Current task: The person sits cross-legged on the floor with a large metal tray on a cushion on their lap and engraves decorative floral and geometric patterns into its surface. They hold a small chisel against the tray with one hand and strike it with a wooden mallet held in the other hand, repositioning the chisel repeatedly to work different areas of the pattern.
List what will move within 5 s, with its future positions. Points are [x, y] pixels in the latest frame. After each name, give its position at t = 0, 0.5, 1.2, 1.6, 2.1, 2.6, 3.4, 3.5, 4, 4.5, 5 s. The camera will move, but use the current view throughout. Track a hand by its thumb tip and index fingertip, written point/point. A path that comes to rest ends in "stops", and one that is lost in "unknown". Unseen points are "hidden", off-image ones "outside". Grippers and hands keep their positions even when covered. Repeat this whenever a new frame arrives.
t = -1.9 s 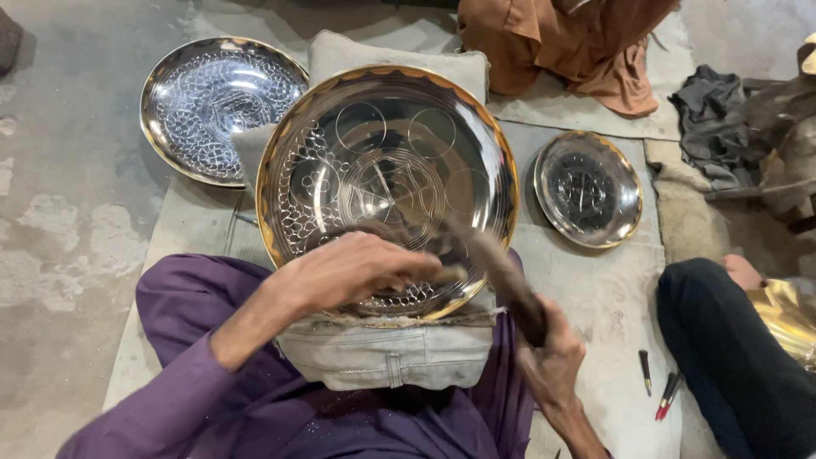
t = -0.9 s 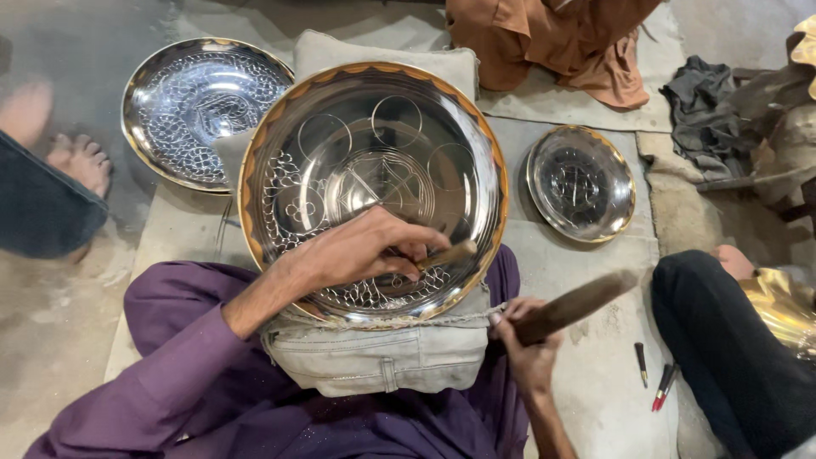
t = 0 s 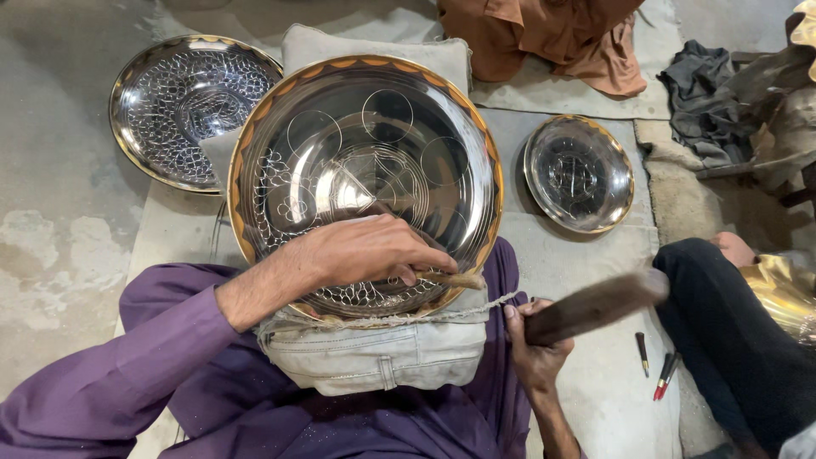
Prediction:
wooden mallet: [592, 307] [526, 343] [525, 303] [492, 259] [530, 153] [532, 191] [468, 155] [477, 200] [489, 197] [493, 215] [500, 251]
small chisel: [449, 279] [444, 300] [441, 283] [424, 258] [407, 235] [423, 246] [385, 228] [373, 238] [364, 240] [422, 245] [421, 252]
left hand: [419, 278]/[457, 263] [418, 281]/[456, 283] [415, 275]/[449, 271] [401, 274]/[435, 240] [395, 263]/[402, 222] [401, 267]/[424, 224] [383, 260]/[378, 221] [381, 256]/[371, 222] [384, 262]/[362, 229] [405, 271]/[419, 227] [409, 277]/[428, 231]
right hand: [514, 311]/[528, 308] [505, 320]/[520, 315] [512, 312]/[521, 301] [516, 297]/[530, 277] [531, 241]/[550, 178] [533, 250]/[554, 197] [518, 218]/[502, 164] [513, 206]/[480, 166] [521, 207]/[475, 160] [547, 260]/[546, 213] [548, 286]/[552, 251]

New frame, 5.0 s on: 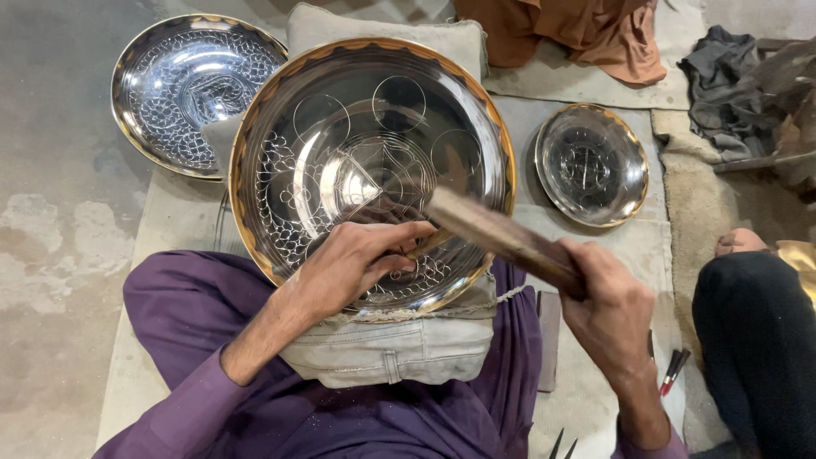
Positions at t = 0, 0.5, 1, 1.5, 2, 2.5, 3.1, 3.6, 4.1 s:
wooden mallet: [507, 244] [514, 247] [533, 286] [568, 334] [560, 262] [535, 301] [565, 289] [573, 238] [481, 176]
small chisel: [427, 244] [440, 249] [452, 273] [456, 252] [464, 267] [463, 281] [455, 251] [441, 234] [389, 214]
left hand: [415, 268]/[435, 222] [414, 274]/[443, 231] [418, 281]/[457, 259] [419, 261]/[457, 242] [430, 277]/[471, 252] [427, 269]/[468, 264] [412, 267]/[454, 235] [414, 257]/[437, 216] [403, 246]/[388, 202]
right hand: [556, 280]/[561, 244] [547, 288]/[555, 266] [536, 314]/[545, 299] [536, 319]/[552, 312] [521, 323]/[542, 311] [522, 322]/[536, 310] [527, 305]/[539, 285] [539, 282]/[555, 249] [544, 239]/[544, 178]

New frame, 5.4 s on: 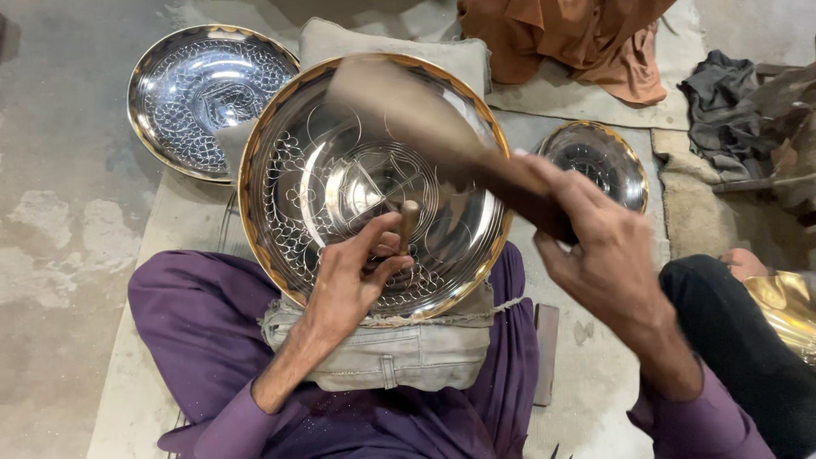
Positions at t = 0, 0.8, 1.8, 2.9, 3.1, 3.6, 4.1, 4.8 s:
wooden mallet: [465, 153] [571, 237] [551, 229] [628, 294] [619, 254] [545, 209] [511, 212] [463, 146]
small chisel: [405, 228] [441, 252] [333, 220] [396, 189] [415, 199] [437, 221] [438, 223] [392, 204]
left hand: [407, 261]/[405, 217] [413, 275]/[445, 232] [363, 246]/[360, 205] [396, 231]/[393, 176] [405, 226]/[417, 182] [409, 243]/[443, 204] [412, 246]/[440, 208] [400, 239]/[384, 195]
right hand: [543, 219]/[523, 169] [547, 286]/[561, 249] [508, 280]/[518, 272] [469, 298]/[487, 297] [485, 296]/[497, 291] [528, 277]/[562, 235] [548, 261]/[562, 211] [534, 207]/[517, 136]

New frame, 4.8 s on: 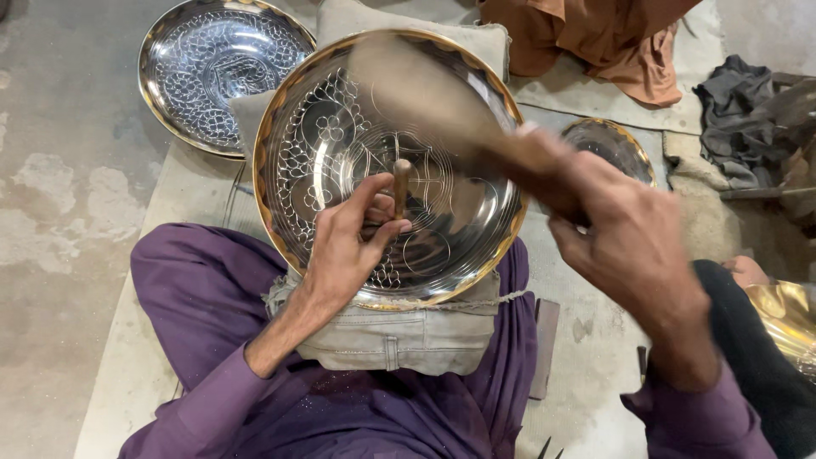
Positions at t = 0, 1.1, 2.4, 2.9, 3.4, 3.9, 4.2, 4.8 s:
wooden mallet: [478, 134] [588, 200] [521, 270] [560, 282] [534, 248] [557, 360] [542, 321] [528, 249]
small chisel: [400, 190] [456, 215] [461, 256] [459, 247] [423, 212] [266, 252] [318, 218] [409, 214]
left hand: [406, 225]/[393, 180] [429, 241]/[456, 199] [428, 246]/[462, 244] [422, 243]/[464, 232] [392, 231]/[417, 191] [292, 277]/[263, 238] [336, 254]/[307, 193] [401, 242]/[408, 197]
right hand: [545, 200]/[534, 126] [563, 263]/[587, 219] [527, 302]/[544, 286] [533, 294]/[552, 275] [537, 304]/[553, 274] [480, 342]/[501, 344] [476, 328]/[488, 328] [518, 319]/[550, 275]

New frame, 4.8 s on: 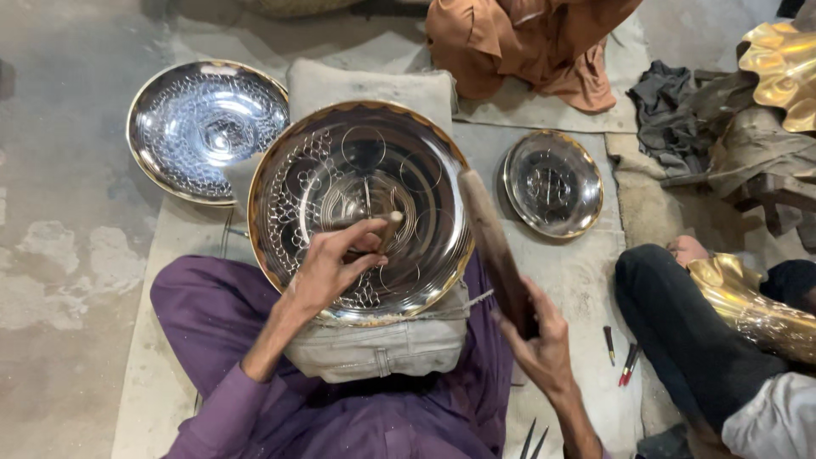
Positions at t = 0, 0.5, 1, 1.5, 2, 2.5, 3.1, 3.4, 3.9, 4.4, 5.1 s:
wooden mallet: [498, 252] [497, 209] [462, 215] [463, 213] [482, 229] [482, 223] [467, 219] [472, 223] [476, 229] [500, 266] [521, 345]
small chisel: [388, 235] [406, 243] [392, 238] [376, 237] [391, 238] [405, 237] [413, 239] [412, 241] [416, 243] [425, 259] [428, 291]
left hand: [383, 261]/[385, 220] [392, 266]/[403, 224] [389, 262]/[386, 221] [387, 261]/[369, 226] [390, 262]/[384, 221] [394, 264]/[402, 221] [399, 266]/[407, 224] [399, 265]/[409, 222] [397, 267]/[411, 225] [395, 278]/[424, 243] [397, 279]/[436, 278]
right hand: [497, 317]/[520, 273] [524, 270]/[528, 217] [518, 251]/[501, 194] [499, 223]/[471, 179] [538, 260]/[506, 207] [522, 279]/[523, 228] [522, 269]/[516, 214] [531, 273]/[518, 219] [527, 280]/[518, 224] [518, 305]/[523, 271] [498, 336]/[517, 321]

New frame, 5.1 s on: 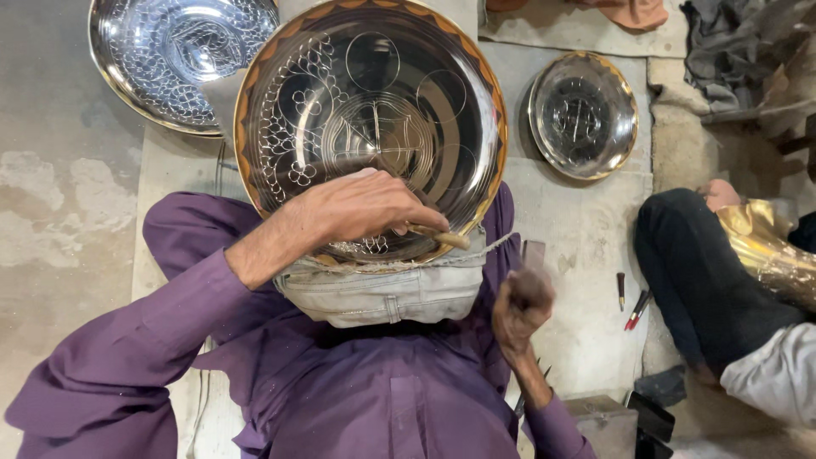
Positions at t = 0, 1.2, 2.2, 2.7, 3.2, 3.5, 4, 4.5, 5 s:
wooden mallet: [529, 288] [569, 113] [482, 163] [490, 169] [469, 164] [472, 138] [471, 163] [483, 181] [490, 222]
small chisel: [437, 235] [401, 185] [372, 184] [412, 181] [411, 184] [418, 180] [420, 192] [425, 198] [435, 225]
left hand: [405, 221]/[447, 220] [388, 211]/[392, 169] [390, 207]/[370, 164] [400, 211]/[407, 159] [399, 210]/[409, 162] [403, 210]/[413, 164] [405, 216]/[419, 169] [399, 220]/[423, 177] [405, 225]/[439, 206]
right hand: [506, 279]/[526, 265] [534, 196]/[552, 137] [545, 186]/[516, 139] [547, 232]/[544, 169] [540, 215]/[520, 153] [533, 207]/[529, 151] [527, 216]/[527, 172] [527, 226]/[534, 199] [506, 258]/[517, 238]

